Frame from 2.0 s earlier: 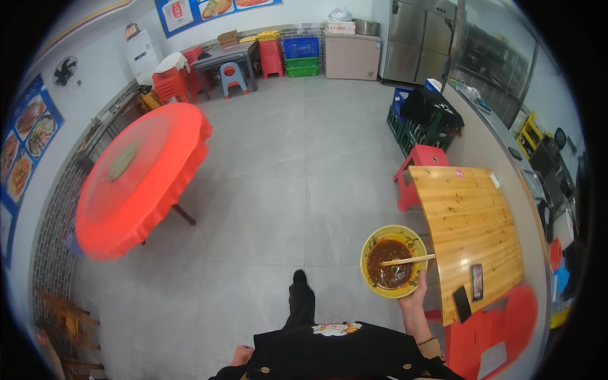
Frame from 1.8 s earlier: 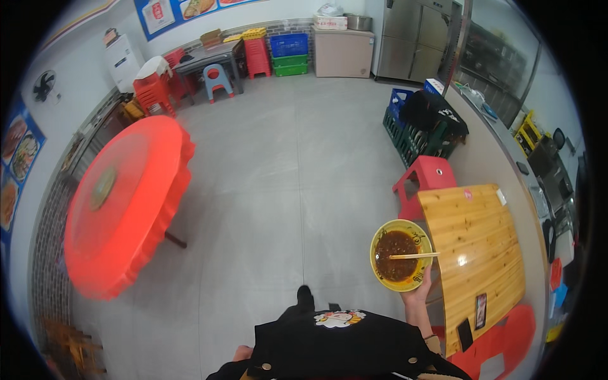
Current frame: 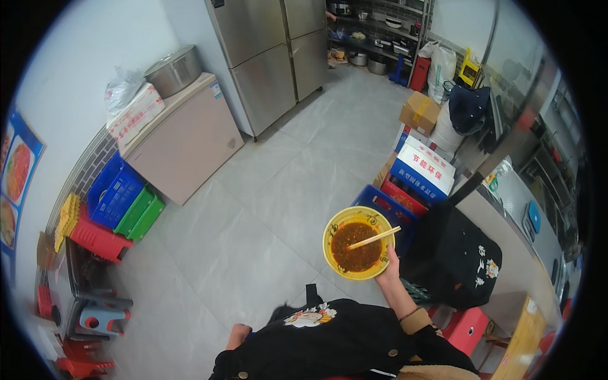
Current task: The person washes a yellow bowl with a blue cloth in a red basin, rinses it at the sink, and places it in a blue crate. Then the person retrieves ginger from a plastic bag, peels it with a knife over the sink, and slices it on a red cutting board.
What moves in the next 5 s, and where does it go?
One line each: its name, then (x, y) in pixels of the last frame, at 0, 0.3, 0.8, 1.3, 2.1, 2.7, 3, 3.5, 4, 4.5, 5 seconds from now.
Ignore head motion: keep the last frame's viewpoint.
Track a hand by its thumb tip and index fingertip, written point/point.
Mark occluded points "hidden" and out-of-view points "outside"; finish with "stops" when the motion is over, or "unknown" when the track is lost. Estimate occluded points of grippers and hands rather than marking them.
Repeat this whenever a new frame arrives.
yellow bowl: (359, 243) (350, 179) (361, 124) (368, 84) (376, 57) (374, 45) (364, 37) (346, 28) (328, 25) (311, 27) (290, 27)
pair of wooden chopsticks: (374, 238) (365, 176) (371, 124) (376, 84) (382, 57) (379, 44) (369, 37) (350, 27) (330, 24) (313, 26) (291, 27)
blue cloth: hidden hidden (265, 171) (290, 122) (316, 76) (338, 54) (349, 37) (338, 32) (326, 29) (310, 29) (293, 29)
left hand: (250, 329)/(247, 331) (242, 291)/(240, 295) (271, 163)/(269, 166) (285, 137)/(283, 142) (321, 73)/(320, 75) (341, 51)/(340, 53) (353, 33)/(355, 38) (338, 29)/(340, 31) (324, 27)/(325, 29) (308, 26)/(308, 29) (290, 27)/(289, 30)
right hand: (391, 244)/(379, 236) (378, 180)/(368, 175) (380, 125)/(375, 124) (383, 84)/(378, 85) (386, 57)/(384, 59) (384, 44)/(381, 45) (373, 35)/(371, 37) (354, 26)/(351, 28) (334, 23)/(331, 25) (317, 23)/(314, 26) (291, 24)/(291, 25)

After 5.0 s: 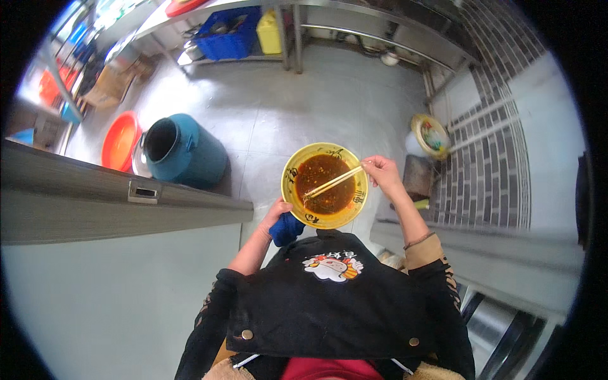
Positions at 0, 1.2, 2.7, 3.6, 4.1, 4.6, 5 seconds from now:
yellow bowl: (325, 185) (208, 118) (165, 143) (147, 127) (155, 117) (136, 99) (143, 76)
pair of wooden chopsticks: (336, 180) (237, 85) (278, 49) (454, 115) hidden hidden hidden
blue cloth: (286, 229) (222, 154) (164, 159) (161, 141) (171, 134) (153, 110) (155, 84)
left hand: (292, 205)/(302, 193) (203, 144)/(212, 136) (152, 143)/(160, 149) (167, 128)/(174, 130) (159, 119)/(167, 116) (139, 111)/(143, 106) (145, 84)/(148, 81)
right hand: (362, 163)/(362, 164) (260, 66)/(259, 69) (300, 47)/(299, 47) (461, 119)/(454, 122) (353, 109)/(355, 113) (304, 56)/(306, 59) (195, 43)/(198, 47)

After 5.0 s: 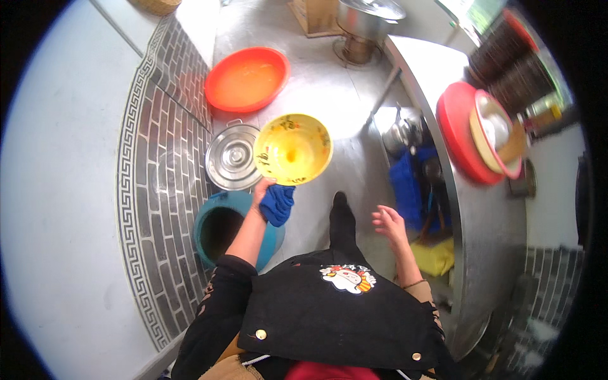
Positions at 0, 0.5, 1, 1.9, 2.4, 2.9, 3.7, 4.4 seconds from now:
yellow bowl: (293, 149) (307, 89) (289, 59) (258, 77) (243, 68) (254, 59) (248, 80) (255, 82)
blue cloth: (277, 204) (301, 130) (266, 93) (228, 93) (216, 88) (214, 92) (225, 86) (255, 84)
left hand: (272, 179)/(287, 166) (297, 109)/(303, 104) (257, 86)/(265, 85) (222, 91)/(224, 93) (211, 87)/(214, 89) (207, 92)/(209, 90) (217, 79)/(214, 83) (263, 80)/(255, 82)
right hand: (381, 210)/(379, 207) (333, 83)/(319, 94) (300, 50)/(299, 59) (260, 70)/(262, 73) (252, 64)/(248, 68) (257, 52)/(256, 52) (248, 75)/(243, 73) (255, 72)/(256, 77)

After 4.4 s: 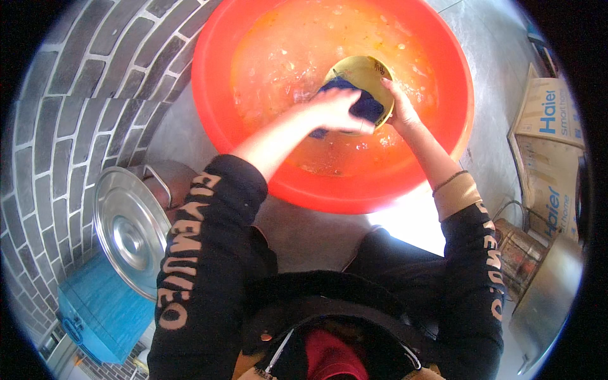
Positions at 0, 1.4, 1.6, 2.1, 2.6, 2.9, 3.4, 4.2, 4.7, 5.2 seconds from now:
yellow bowl: (359, 91) (373, 96) (363, 98) (361, 95) (387, 89) (360, 95) (360, 94) (371, 91) (360, 90) (360, 94)
blue cloth: (350, 103) (349, 106) (372, 114) (375, 106) (292, 75) (318, 82) (355, 99) (371, 95) (279, 76) (340, 75)
left hand: (371, 126)/(359, 92) (342, 123)/(347, 115) (374, 134)/(375, 123) (375, 133)/(386, 113) (279, 37)/(286, 45) (343, 56)/(351, 71) (387, 128)/(381, 136) (374, 136)/(371, 130) (254, 36)/(267, 45) (340, 67)/(354, 46)
right hand: (385, 79)/(375, 81) (397, 88)/(386, 91) (393, 88)/(381, 93) (391, 86)/(379, 88) (404, 83)/(404, 72) (388, 85)/(377, 87) (393, 74)/(376, 76) (400, 68)/(385, 70) (393, 90)/(389, 85) (359, 112)/(354, 112)

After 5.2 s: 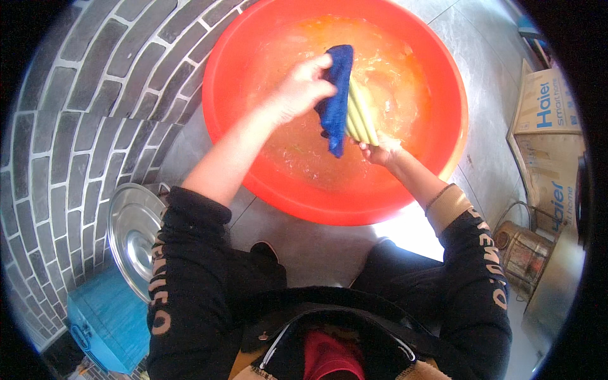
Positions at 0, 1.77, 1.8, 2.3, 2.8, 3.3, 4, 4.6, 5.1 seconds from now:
yellow bowl: (358, 112) (356, 96) (359, 95) (400, 30) (502, 28) hidden hidden hidden hidden
blue cloth: (335, 97) (319, 140) (318, 138) (301, 68) (329, 21) (276, 20) outside outside outside
left hand: (334, 89)/(346, 68) (309, 88)/(308, 89) (311, 83)/(310, 85) (291, 56)/(293, 63) unknown
right hand: (358, 129)/(353, 130) (380, 110)/(377, 115) (383, 108)/(381, 112) (465, 51)/(450, 12) unknown

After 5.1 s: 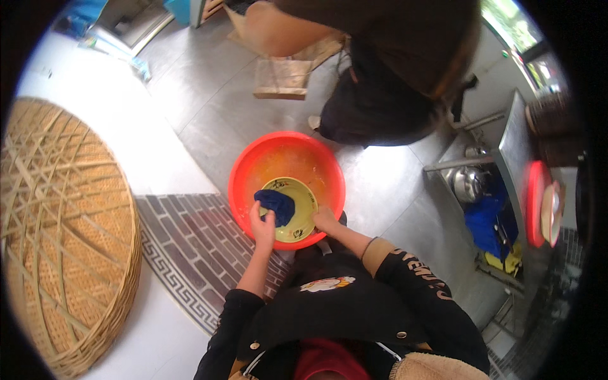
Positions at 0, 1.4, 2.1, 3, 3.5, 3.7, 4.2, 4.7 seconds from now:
yellow bowl: (286, 209) (492, 319) (517, 328) (531, 287) (516, 273) (528, 277) (525, 273) (532, 278)
blue cloth: (276, 206) (489, 317) (516, 330) (539, 268) (545, 255) stops
left hand: (271, 211)/(259, 202) (503, 273)/(502, 273) (514, 332)/(521, 332) (546, 272)/(546, 265) (549, 265)/(554, 261) (534, 274)/(537, 268) (523, 277)/(520, 271) (538, 277)/(540, 272)
right hand: (313, 213)/(310, 214) (483, 326)/(482, 322) (510, 337)/(510, 333) (531, 293)/(532, 292) (516, 282)/(514, 282) (526, 278)/(525, 277) (526, 281)/(525, 280) (531, 280)/(532, 276)

